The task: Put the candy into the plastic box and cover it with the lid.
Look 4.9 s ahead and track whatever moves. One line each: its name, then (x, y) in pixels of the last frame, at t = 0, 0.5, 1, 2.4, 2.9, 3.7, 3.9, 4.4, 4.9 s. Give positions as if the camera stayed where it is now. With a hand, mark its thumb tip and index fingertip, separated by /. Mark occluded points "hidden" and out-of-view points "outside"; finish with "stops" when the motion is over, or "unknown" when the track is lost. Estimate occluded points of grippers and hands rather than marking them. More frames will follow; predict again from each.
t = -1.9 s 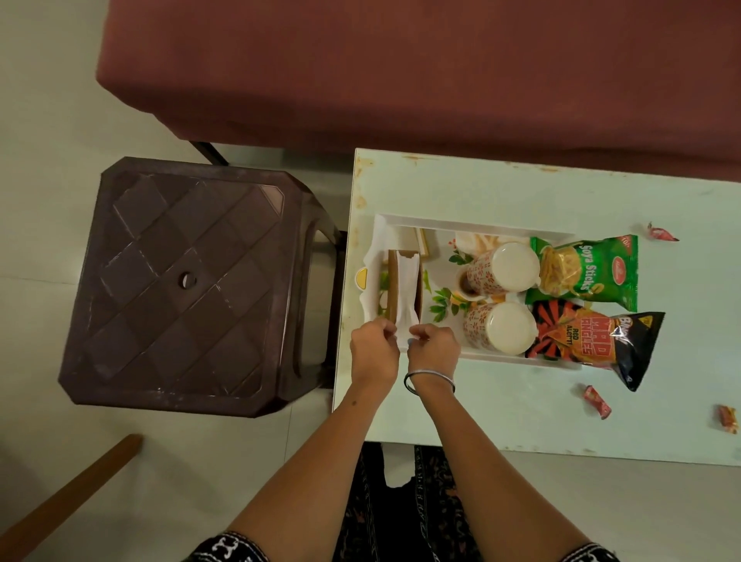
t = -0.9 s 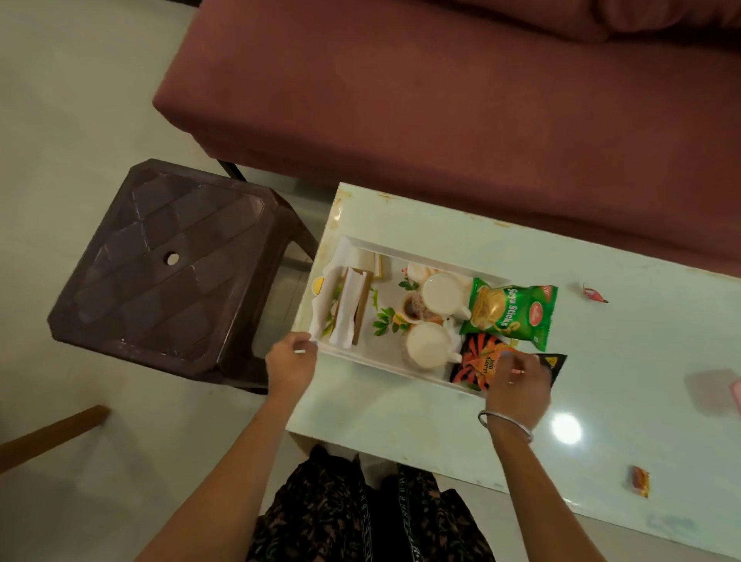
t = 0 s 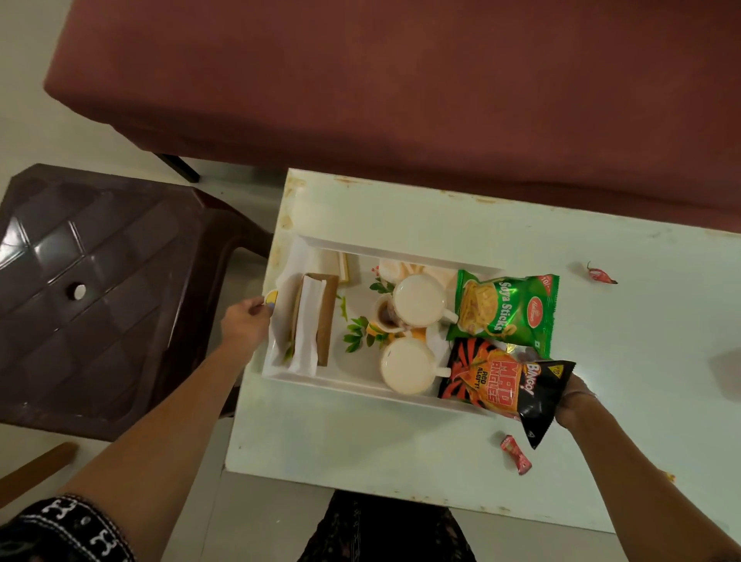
white serving tray with cups and snacks: (391, 326) (392, 325) (416, 338) (555, 366) (553, 363) (561, 368) (571, 370) stops
white tissue: (307, 324) (308, 325) (327, 333) (482, 372) (478, 370) (484, 372) stops
left hand: (274, 303)/(264, 299) (277, 307)/(271, 298) (292, 314)/(288, 300) (433, 360)/(430, 345) (424, 351)/(436, 346) (437, 331)/(416, 326) (498, 335)/(467, 319) outside outside
right hand: (528, 354)/(516, 356) (506, 345)/(506, 345) (547, 368)/(548, 365) (714, 394)/(665, 370) (685, 381)/(661, 371) (714, 388)/(705, 381) outside outside outside

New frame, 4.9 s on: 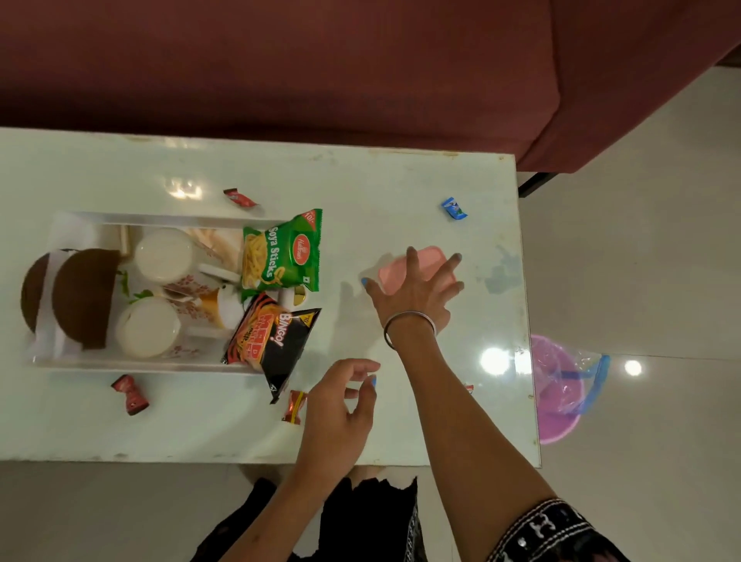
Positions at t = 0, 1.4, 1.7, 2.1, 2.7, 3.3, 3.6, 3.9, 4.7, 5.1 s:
pink plastic lid: (415, 272) (451, 315) (457, 320) stops
clear plastic box: hidden (369, 370) (375, 349) (383, 325) stops
red twist-wrapped candy: (130, 394) (130, 394) (130, 394) (130, 394) (130, 394) (130, 394) (129, 385) (202, 408) (379, 332) (385, 307)
gold and red wrapped candy: (295, 407) (295, 407) (295, 407) (295, 407) (295, 406) (177, 417) (153, 394) (191, 428) (371, 339) (380, 312)
blue and orange wrapped candy: (469, 389) (469, 389) (467, 391) (464, 392) (459, 395) (331, 405) (324, 402) (333, 413) (391, 322) (371, 333)
left hand: (369, 380)/(382, 366) (342, 351)/(369, 372) (343, 341)/(374, 358) (346, 369)/(363, 383) (317, 411)/(286, 395) (181, 415)/(181, 410) (161, 395)/(160, 392) (213, 419)/(209, 413) (389, 328)/(384, 317) (393, 336)/(393, 322)
right hand: (368, 283)/(412, 251) (419, 333)/(449, 300) (383, 348)/(396, 345) (397, 330)/(407, 320) (425, 395)/(455, 383) (332, 406)/(332, 382) (323, 408)/(317, 397) (325, 418)/(318, 412) (404, 326)/(403, 316) (426, 258)/(448, 228)

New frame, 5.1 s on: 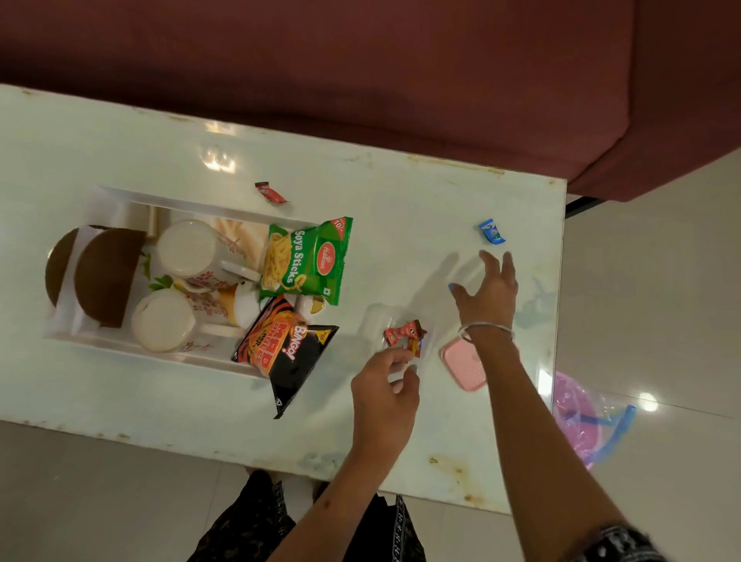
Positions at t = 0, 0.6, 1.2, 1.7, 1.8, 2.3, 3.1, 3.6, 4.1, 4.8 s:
pink plastic lid: (465, 362) (465, 362) (465, 362) (465, 362) (465, 362) (465, 362) (486, 348) (462, 336) (459, 341) (424, 335)
blue wrapped candy: (492, 232) (474, 288) (390, 345) stops
left hand: (410, 366)/(412, 350) (397, 342)/(410, 329) (273, 163)/(273, 158) (269, 202)/(275, 187) (285, 194)/(290, 179) (411, 368)/(418, 340) (391, 365)/(372, 331) (378, 370)/(377, 337) (385, 359)/(378, 337) (372, 349)/(378, 329)
right hand: (455, 283)/(483, 254) (471, 284)/(463, 278) (404, 338)/(392, 323) (415, 337)/(409, 320) (421, 341)/(414, 323) (449, 351)/(443, 334) (450, 351)/(504, 333) (436, 319)/(479, 327) (438, 339)/(496, 337) (388, 337)/(449, 312)

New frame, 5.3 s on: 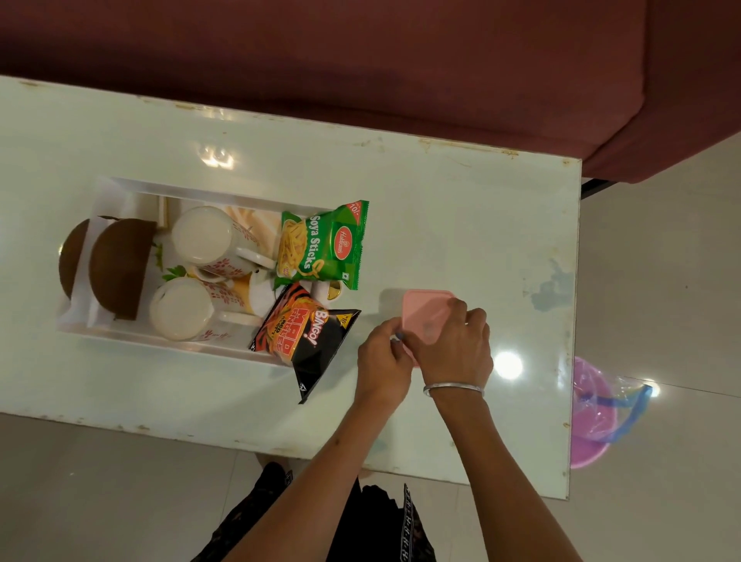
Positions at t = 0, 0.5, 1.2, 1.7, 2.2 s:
pink plastic lid: (428, 324) (430, 331) (429, 330) (414, 313) (373, 302)
clear plastic box: (424, 333) (427, 337) (428, 335) (411, 318) (372, 307)
left hand: (397, 341)/(403, 319) (414, 373)/(409, 286) (418, 371)/(406, 285) (381, 393)/(370, 355) (317, 418)/(317, 388)
right hand: (400, 338)/(452, 308) (448, 373)/(443, 285) (445, 371)/(442, 284) (430, 337)/(434, 331) (387, 324)/(394, 316)

